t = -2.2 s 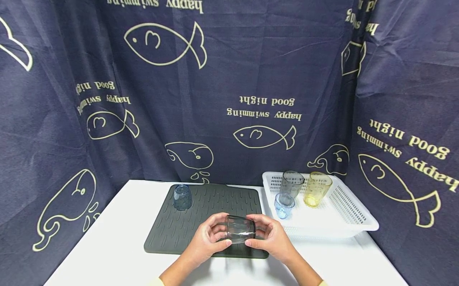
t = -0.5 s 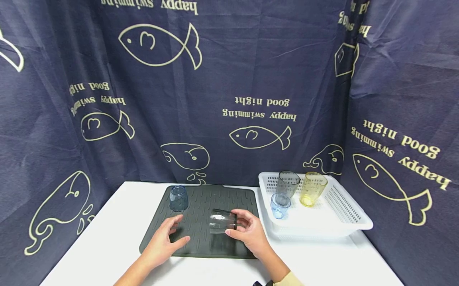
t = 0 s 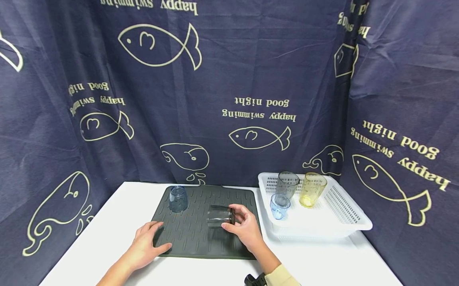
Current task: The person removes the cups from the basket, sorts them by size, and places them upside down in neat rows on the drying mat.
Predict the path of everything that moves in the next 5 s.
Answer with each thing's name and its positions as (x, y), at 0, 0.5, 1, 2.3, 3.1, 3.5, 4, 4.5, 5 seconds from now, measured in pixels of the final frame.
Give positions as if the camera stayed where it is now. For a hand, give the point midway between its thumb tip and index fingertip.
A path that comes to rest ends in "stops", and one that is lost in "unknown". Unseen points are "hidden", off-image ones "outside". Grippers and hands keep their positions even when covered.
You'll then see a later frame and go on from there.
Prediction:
small dark gray glass: (221, 216) (220, 211) (220, 207) (211, 200) (206, 201) stops
left hand: (167, 237) (156, 236) stops
right hand: (226, 217) (225, 210) (224, 206) (212, 196) (207, 197) stops

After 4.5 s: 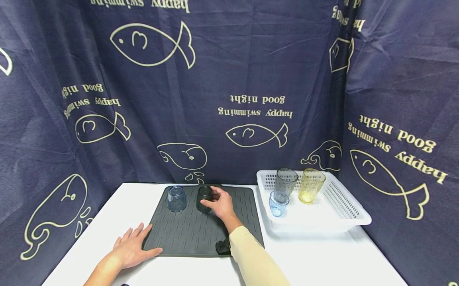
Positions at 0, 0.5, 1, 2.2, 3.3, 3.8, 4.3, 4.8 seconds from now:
right hand: (205, 196) (207, 196) (213, 198) (234, 222) (269, 226) (290, 210) (298, 197) (297, 194)

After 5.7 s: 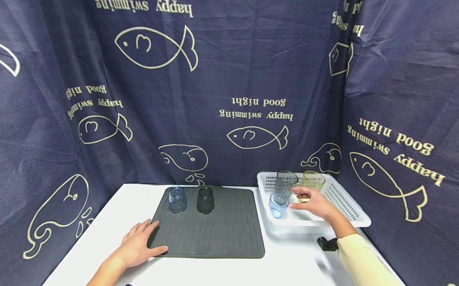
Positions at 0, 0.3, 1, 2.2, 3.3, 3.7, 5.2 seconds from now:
small blue glass: (279, 205) (279, 205) (279, 205) (279, 205) (282, 203) (282, 200) (263, 209)
left hand: (162, 237) (171, 234) (193, 242) (219, 236) (228, 226) (232, 225) (231, 220)
right hand: (293, 199) (290, 201) (286, 203) (281, 206) (283, 201) (283, 198) (264, 208)

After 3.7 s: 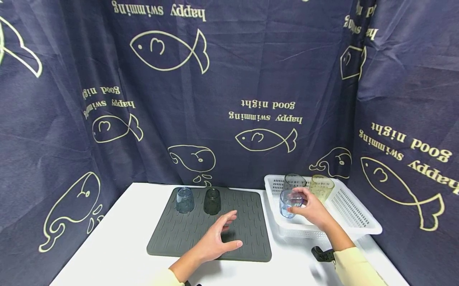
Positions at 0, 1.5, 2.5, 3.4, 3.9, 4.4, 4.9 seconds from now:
small blue glass: (290, 203) (272, 212) (250, 221) (246, 223) (243, 224) (241, 225) (239, 226)
right hand: (291, 201) (272, 210) (247, 225) (241, 227) (245, 221) (248, 222) (245, 225)

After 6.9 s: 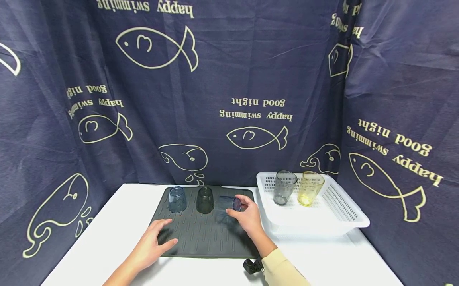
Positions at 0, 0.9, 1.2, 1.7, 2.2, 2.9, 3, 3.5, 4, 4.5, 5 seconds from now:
left hand: (174, 231) (153, 240) stops
right hand: (231, 205) (235, 198) (236, 197) (235, 194) (236, 193) (233, 196) (233, 195) (234, 197) (236, 198) (240, 200) (239, 206)

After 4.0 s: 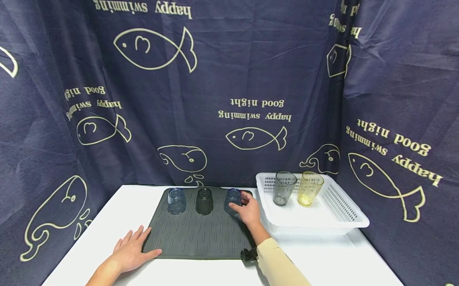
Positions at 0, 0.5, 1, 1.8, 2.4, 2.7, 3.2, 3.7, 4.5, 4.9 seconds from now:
right hand: (236, 199) (239, 201) (238, 207) (250, 217) (274, 212) (290, 202) (310, 187) (315, 180) (319, 176) (319, 176)

